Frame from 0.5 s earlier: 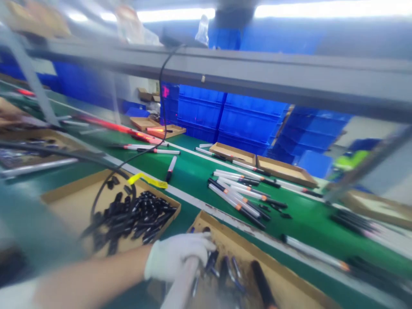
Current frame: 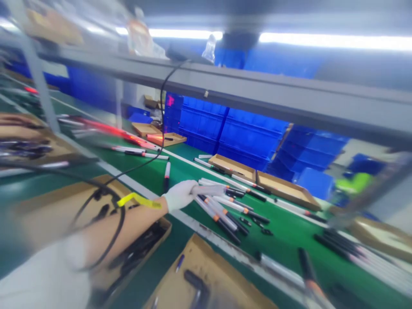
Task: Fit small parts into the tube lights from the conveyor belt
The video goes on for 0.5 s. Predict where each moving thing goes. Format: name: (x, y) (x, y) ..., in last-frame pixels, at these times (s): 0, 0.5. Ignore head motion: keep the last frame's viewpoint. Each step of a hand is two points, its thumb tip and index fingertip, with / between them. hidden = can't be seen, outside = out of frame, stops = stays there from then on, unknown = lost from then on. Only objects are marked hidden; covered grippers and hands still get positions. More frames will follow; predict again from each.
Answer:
tube light with black handle and orange ring: (196, 191) (170, 170)
small black plastic part: (267, 232) (244, 212)
left hand: (195, 197)/(196, 195) (217, 181)/(215, 179)

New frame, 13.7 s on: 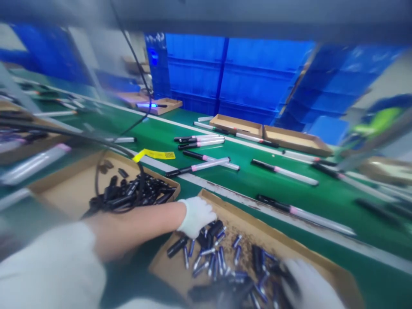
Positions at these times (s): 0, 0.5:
left hand: (200, 233)/(215, 221) (214, 228)/(215, 220)
right hand: (293, 273)/(284, 264) (254, 261)/(262, 253)

